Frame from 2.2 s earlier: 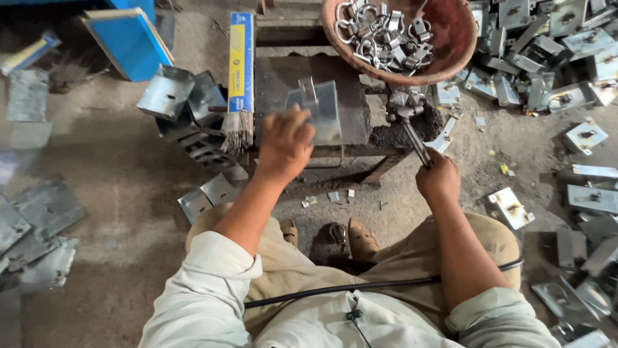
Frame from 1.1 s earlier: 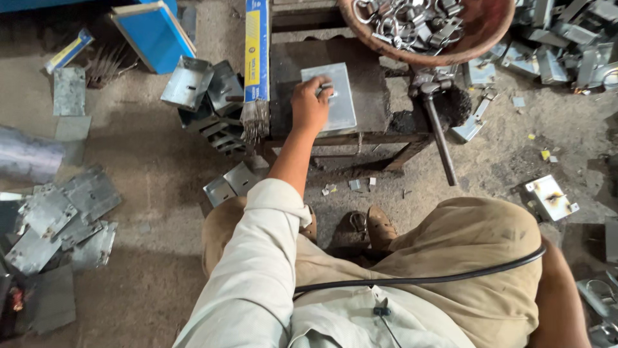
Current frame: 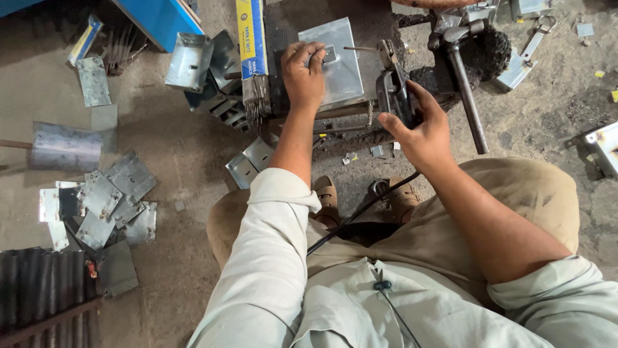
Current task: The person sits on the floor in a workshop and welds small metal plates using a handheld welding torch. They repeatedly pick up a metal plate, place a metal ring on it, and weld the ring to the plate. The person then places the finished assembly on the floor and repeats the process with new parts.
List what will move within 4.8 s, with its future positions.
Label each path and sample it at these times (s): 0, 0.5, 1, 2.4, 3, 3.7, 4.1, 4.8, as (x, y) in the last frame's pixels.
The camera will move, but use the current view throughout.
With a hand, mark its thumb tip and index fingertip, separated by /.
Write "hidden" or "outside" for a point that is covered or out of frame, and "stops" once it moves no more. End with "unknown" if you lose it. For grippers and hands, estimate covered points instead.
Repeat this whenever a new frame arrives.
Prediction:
welding electrode holder with cable: (396, 89) (390, 91) (389, 92) (411, 69) (418, 65) (457, 54) (440, 62) (397, 104)
slotted metal tray plate: (331, 62) (332, 60) (334, 58) (330, 56) (316, 60) (304, 57) (339, 77) (340, 75)
metal ring with tab: (327, 55) (329, 53) (329, 52) (326, 52) (314, 54) (298, 37) (339, 64) hidden
left hand: (324, 51)/(323, 46) (323, 50)/(322, 45) (319, 53)/(322, 45) (319, 45)/(318, 42) (352, 92)/(296, 80) (271, 106)/(332, 93) (316, 114)/(299, 59) (311, 121)/(294, 62)
right hand: (382, 116)/(406, 84) (378, 117)/(402, 86) (377, 120)/(399, 88) (398, 94)/(421, 68) (408, 81)/(428, 59) (456, 66)/(459, 51) (446, 89)/(448, 69) (389, 126)/(406, 97)

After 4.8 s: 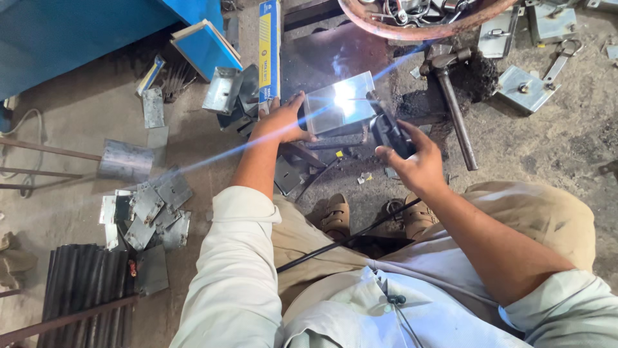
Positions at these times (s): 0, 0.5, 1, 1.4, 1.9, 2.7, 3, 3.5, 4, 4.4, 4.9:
welding electrode holder with cable: (388, 130) (388, 130) (387, 130) (387, 131) (418, 92) (348, 160) (347, 156) (348, 152) (349, 151) (349, 151) (409, 113)
left hand: (313, 145)/(299, 92) (313, 142)/(301, 91) (314, 143)/(301, 90) (314, 142)/(301, 89) (339, 142)/(315, 94) (382, 210)/(386, 186) (385, 211)/(382, 185) (384, 209)/(383, 184) (381, 211)/(381, 181) (383, 208)/(382, 176) (356, 193)/(353, 169)
right hand: (379, 151)/(398, 124) (381, 148)/(398, 123) (379, 147)/(397, 124) (382, 150)/(395, 128) (417, 127)/(419, 98) (355, 178)/(349, 160) (354, 174)/(352, 155) (357, 172)/(355, 151) (359, 171)/(358, 151) (358, 174)/(356, 153) (421, 138)/(441, 92)

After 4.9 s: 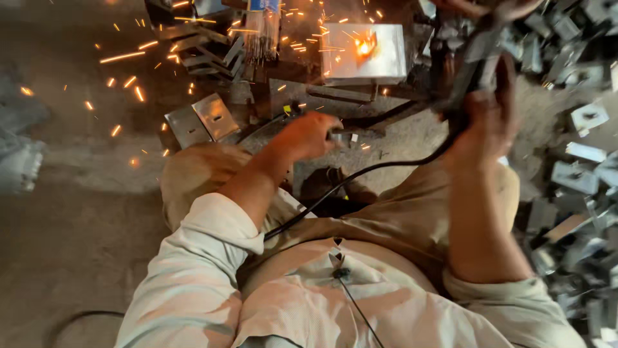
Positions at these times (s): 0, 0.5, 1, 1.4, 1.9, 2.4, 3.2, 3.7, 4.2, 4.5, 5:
welding electrode holder with cable: (473, 68) (540, 202) (494, 248) hidden hidden hidden hidden hidden hidden hidden hidden
slotted metal tray plate: (363, 53) (358, 75) (355, 88) outside hidden hidden hidden hidden hidden hidden hidden
slotted metal tray plate: (216, 117) (216, 117) (216, 117) (216, 117) (216, 117) (216, 117) (216, 117) (216, 117) (188, 83) (285, 88) (350, 122)
metal ring with tab: (364, 46) (346, 73) (343, 97) outside hidden hidden hidden hidden hidden hidden hidden
left hand: (340, 148)/(338, 125) (314, 110)/(315, 45) (337, 108)/(369, 73) outside (312, 151)/(313, 134) (271, 201)/(267, 193) (244, 168)/(240, 154) (244, 161)/(244, 160) (157, 99)/(152, 88) (220, 66)/(223, 58) (289, 94)/(294, 78)
right hand: (483, 91)/(506, 57) (571, 205)/(537, 198) (508, 247)/(491, 260) (512, 262)/(499, 274) (556, 266)/(538, 273) (445, 171)/(441, 180) (410, 165)/(410, 170) (400, 165)/(404, 169) (404, 163)/(411, 171) (409, 151)/(409, 160) (384, 163)/(370, 137)

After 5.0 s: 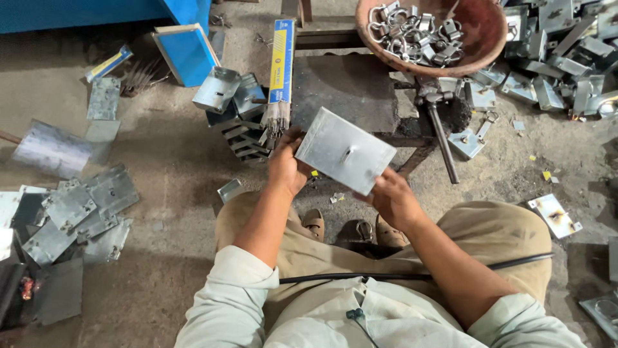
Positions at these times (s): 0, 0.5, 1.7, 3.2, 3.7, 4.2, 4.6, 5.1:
ball-peen hammer: (441, 135) (441, 135) (441, 135) (578, 163) (376, 157) (373, 154) (428, 129) (443, 136)
slotted metal tray plate: (346, 151) (346, 142) (345, 178) (353, 142) (350, 144) (349, 139) (354, 138) (346, 107)
metal ring with tab: hidden hidden (393, 83) (352, 115) (349, 114) (346, 117) (347, 124) (341, 81)
left hand: (297, 139)/(300, 127) (286, 148)/(287, 145) (399, 77)/(395, 72) (356, 98)/(356, 100) (353, 98)/(353, 95) (350, 107)/(347, 101) (345, 108)/(338, 100) (344, 119)/(342, 114)
right hand: (379, 179)/(366, 161) (366, 177)/(354, 170) (375, 164)/(374, 153) (496, 152)/(500, 140) (390, 182)/(399, 157) (380, 177)/(385, 157) (437, 155)/(448, 138) (449, 161)/(453, 145)

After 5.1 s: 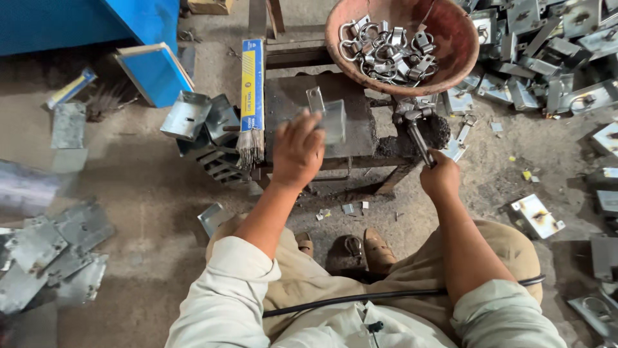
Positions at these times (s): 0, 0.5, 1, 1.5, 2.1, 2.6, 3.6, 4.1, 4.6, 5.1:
ball-peen hammer: (420, 141) (417, 155) stops
welding electrode holder with cable: hidden hidden hidden (545, 136) (371, 151) (373, 151) (348, 156) stops
slotted metal tray plate: (323, 123) (321, 129) (320, 126) (320, 128) (319, 129) (323, 131) (311, 129) stops
metal ring with tab: (315, 101) (321, 122) (318, 121) (318, 120) (315, 124) (320, 126) (310, 123) hidden hidden hidden
left hand: (321, 137)/(320, 134) (321, 119)/(318, 112) (317, 117)/(310, 115) (312, 118)/(313, 114) (312, 122)/(310, 117) (315, 119)/(316, 118) (304, 121)/(304, 117) (302, 119)/(303, 116) (304, 121)/(304, 118) (299, 120)/(300, 114)
right hand: (428, 166)/(430, 149) (496, 180)/(511, 162) (509, 240)/(491, 242) (590, 143)/(576, 143) (357, 161)/(369, 142) (364, 163)/(374, 145) (336, 173)/(357, 150) (333, 174)/(350, 149) stops

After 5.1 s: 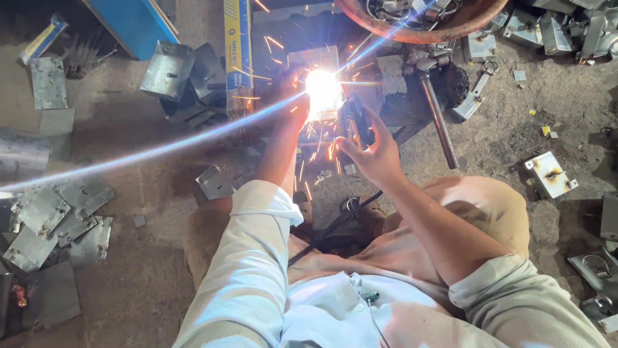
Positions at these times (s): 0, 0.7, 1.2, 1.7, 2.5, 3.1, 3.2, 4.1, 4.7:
welding electrode holder with cable: (354, 122) (388, 102) (401, 97) (439, 99) (386, 125) (381, 126) (378, 125) (379, 129) (370, 119)
slotted metal tray plate: (317, 84) (319, 93) (310, 91) (318, 94) (338, 101) (340, 101) (340, 99) (338, 96) (326, 106)
metal ring with tab: hidden (316, 86) (305, 81) (315, 77) (341, 98) hidden hidden hidden (339, 102)
left hand: (304, 75)/(305, 68) (291, 87)/(278, 77) (338, 116)/(287, 104) (280, 132)/(344, 124) (307, 140)/(294, 83) (309, 138)/(296, 82) (309, 137)/(296, 82) (309, 133)/(294, 77) (351, 197)/(353, 166)
right hand: (339, 142)/(360, 107) (372, 120)/(399, 95) (387, 118)/(411, 94) (430, 109)/(446, 90) (377, 147)/(394, 119) (371, 149)/(387, 121) (370, 149)/(386, 121) (373, 150)/(386, 123) (381, 157)/(381, 122)

